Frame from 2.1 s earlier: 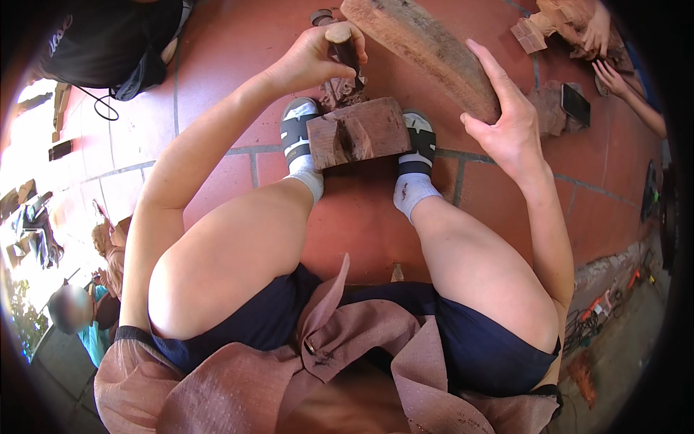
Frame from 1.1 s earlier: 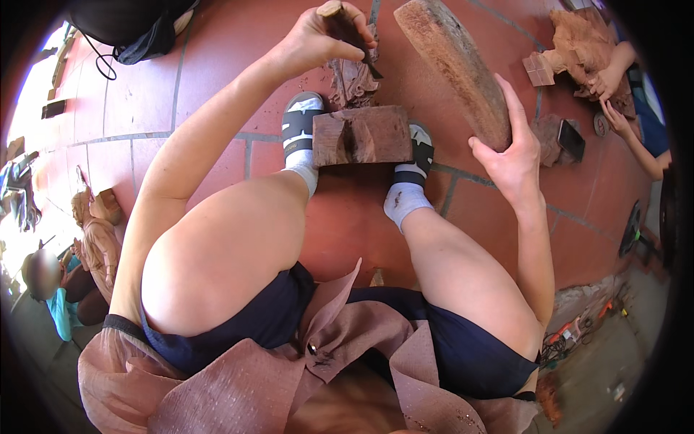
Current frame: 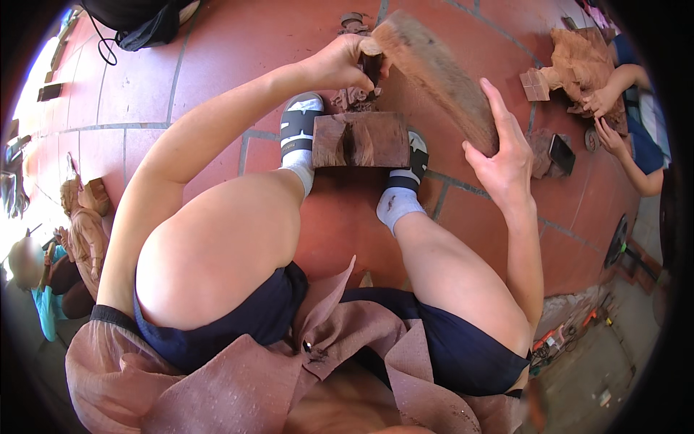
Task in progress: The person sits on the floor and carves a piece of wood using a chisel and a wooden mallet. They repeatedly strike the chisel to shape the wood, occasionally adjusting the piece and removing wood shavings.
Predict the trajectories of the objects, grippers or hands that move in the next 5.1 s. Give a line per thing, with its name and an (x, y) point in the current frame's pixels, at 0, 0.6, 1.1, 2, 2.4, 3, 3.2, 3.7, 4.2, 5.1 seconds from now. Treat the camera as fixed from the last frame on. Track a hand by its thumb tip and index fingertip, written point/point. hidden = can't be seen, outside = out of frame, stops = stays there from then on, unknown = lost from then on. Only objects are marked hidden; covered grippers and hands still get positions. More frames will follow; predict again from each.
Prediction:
dark-handled chisel: (371, 68) (333, 34) (320, 35) (351, 39) (374, 40) (380, 48) (380, 49) (382, 50) (390, 57) (392, 56)
wooden club mallet: (447, 87) (508, 122) (505, 120) (499, 146) (487, 132) (498, 120) (525, 129) (525, 127) (524, 125) (510, 104)
left hand: (370, 89)/(384, 73) (340, 39)/(346, 28) (319, 22)/(320, 17) (355, 63)/(360, 55) (381, 62)/(379, 54) (381, 72)/(381, 65) (382, 73)/(381, 66) (384, 75)/(385, 67) (390, 79)/(392, 71) (393, 76)/(394, 67)
right hand: (474, 145)/(485, 84) (465, 160)/(476, 131) (465, 136)/(477, 116) (469, 146)/(488, 134) (454, 144)/(473, 125) (486, 88)/(504, 49) (495, 64)/(507, 27) (484, 68)/(481, 20) (494, 72)/(502, 32) (498, 106)/(516, 62)

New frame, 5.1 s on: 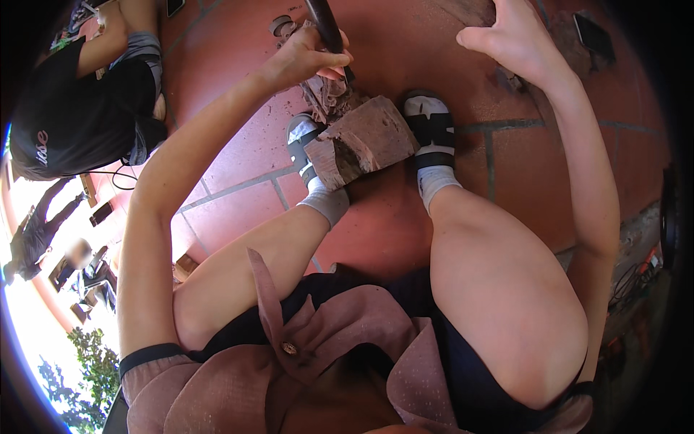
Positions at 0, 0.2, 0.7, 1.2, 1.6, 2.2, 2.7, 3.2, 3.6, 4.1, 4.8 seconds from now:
dark-handled chisel: (332, 39) (330, 39) (332, 42) (340, 47) (349, 52) (375, 69) (362, 57) stops
wooden club mallet: (484, 13) (488, 15) (605, 80) (494, 26) (482, 45) (479, 69) (499, 64) (457, 43) (471, 42) (457, 45) (460, 52)
left hand: (348, 59)/(345, 47) (346, 61)/(345, 50) (348, 66)/(347, 55) (349, 69)/(349, 55) (348, 78)/(355, 66) (361, 87)/(369, 71) (353, 77)/(358, 66) (353, 77)/(358, 63) (354, 78)/(355, 63) stops
right hand: (469, 28)/outside (472, 30)/outside (476, 13)/outside (470, 26)/outside (488, 78)/(489, 14) (487, 113)/(503, 69) (495, 104)/(513, 57) (484, 96)/(493, 47) (486, 91)/(494, 40) (488, 94)/(495, 40) (490, 103)/(495, 51)

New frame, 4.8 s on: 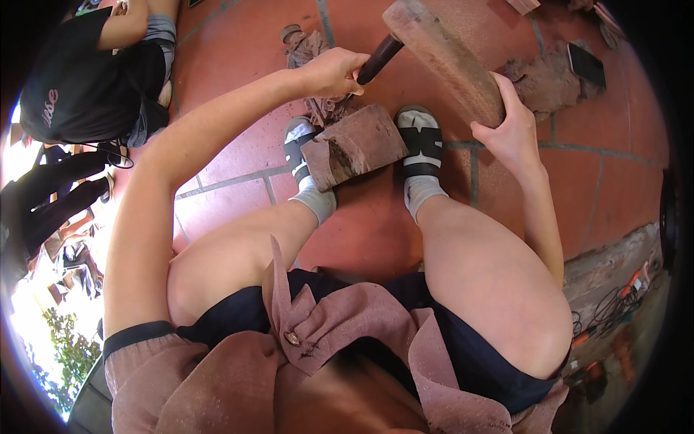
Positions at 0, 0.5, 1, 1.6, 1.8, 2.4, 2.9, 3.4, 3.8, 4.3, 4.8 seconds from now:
dark-handled chisel: (371, 68) (355, 44) (364, 67) (361, 69) (360, 74) (349, 70) (376, 65) (309, 21) (271, 71) (338, 22) (353, 26)
wooden club mallet: (455, 71) (478, 78) (524, 79) (482, 69) (444, 73) (469, 71) (474, 63) (523, 89) (528, 105) (476, 68) (472, 64)
left hand: (357, 91)/(359, 78) (357, 73)/(359, 62) (351, 89)/(357, 78) (348, 93)/(356, 81) (349, 90)/(359, 80) (348, 84)/(361, 69) (371, 83)/(387, 57) (319, 28)/(314, 17) (262, 52)/(266, 52) (344, 32)/outside (356, 39)/(363, 1)
right hand: (479, 118)/(487, 72) (472, 124)/(487, 82) (488, 116)/(510, 76) (480, 117)/(501, 68) (473, 127)/(480, 75) (474, 126)/(491, 71) (480, 121)/(495, 66) (470, 125)/(482, 91) (473, 128)/(491, 92) (445, 123)/(457, 100) (448, 118)/(457, 98)

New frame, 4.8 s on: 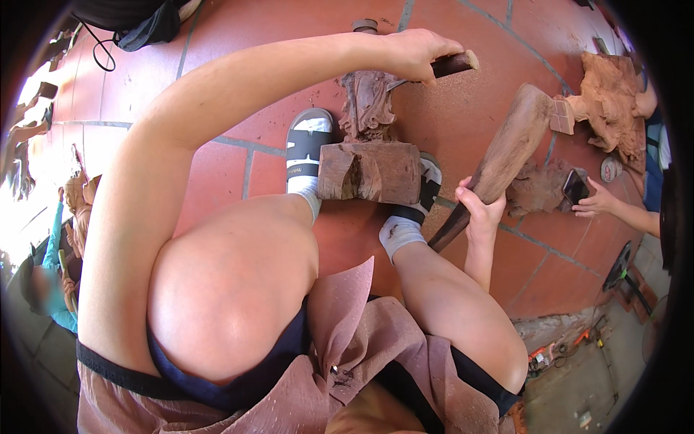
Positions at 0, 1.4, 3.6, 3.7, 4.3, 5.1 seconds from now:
dark-handled chisel: (437, 68) (427, 51) (426, 69) (428, 69) (434, 80) (446, 91)
wooden club mallet: (504, 157) (497, 141) (504, 144) (506, 145) (513, 149) (525, 157)
left hand: (432, 81)/(460, 55) (424, 62)/(448, 36) (428, 88)/(454, 64) (432, 91)/(458, 66) (432, 95)/(461, 74) (437, 102)/(468, 82)
right hand: (462, 187)/(476, 174) (473, 179)/(503, 150) (476, 188)/(507, 156) (475, 189)/(507, 158) (473, 195)/(503, 165) (481, 189)/(516, 162)

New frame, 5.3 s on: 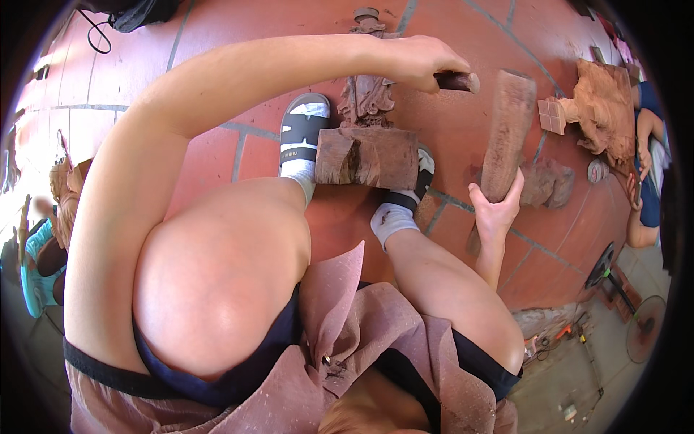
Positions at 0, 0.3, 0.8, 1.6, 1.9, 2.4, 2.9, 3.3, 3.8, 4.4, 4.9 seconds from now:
dark-handled chisel: (441, 80) (440, 60) (443, 70) (435, 62) (433, 69) (435, 79) (435, 85) (417, 44) (426, 82) (422, 76) (428, 85)
wooden club mallet: (505, 146) (509, 150) (528, 152) (482, 145) (495, 143) (539, 154) (517, 150) (507, 153) (508, 150) (523, 152) (535, 154)
left hand: (434, 94)/(465, 77) (439, 80)/(464, 59) (438, 85)/(465, 65) (435, 76)/(462, 54) (430, 85)/(460, 67) (429, 95)/(460, 78) (427, 98)/(461, 83) (418, 61)/(445, 43) (419, 97)/(451, 79) (414, 91)/(441, 78) (420, 98)/(456, 82)

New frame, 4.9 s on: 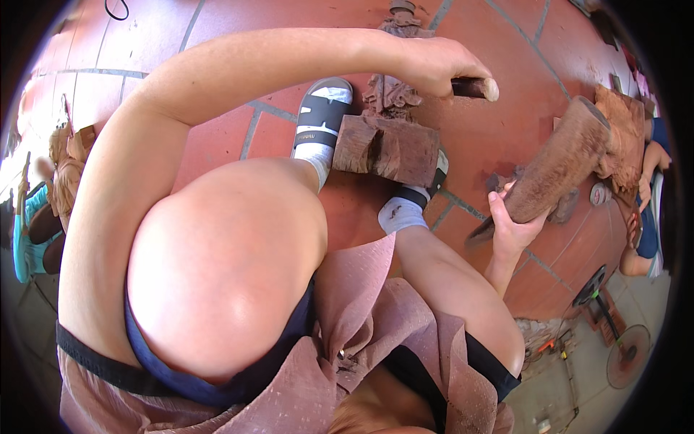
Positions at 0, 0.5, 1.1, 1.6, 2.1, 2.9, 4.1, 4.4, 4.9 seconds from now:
dark-handled chisel: (458, 87) (451, 87) (449, 39) hidden hidden (459, 160) (478, 123) (479, 117) (480, 127)
wooden club mallet: (550, 169) (509, 148) (560, 169) (552, 166) (530, 182) (511, 178) (533, 199) (520, 187) (523, 188)
left hand: (448, 98)/(485, 88) (441, 99)/(481, 90) (452, 59)/(474, 30) (445, 87)/(454, 73) (424, 87)/(439, 78) (462, 173)/(457, 156) (484, 131)/(471, 120) (483, 125)/(471, 114) (489, 147)/(478, 130)
right hand: (493, 193)/(528, 176) (491, 185)/(531, 162) (525, 215)/(549, 177) (509, 200)/(525, 181) (500, 200)/(509, 180) (480, 217)/(496, 195) (498, 208)/(528, 193) (498, 207)/(530, 186) (487, 214)/(513, 192)

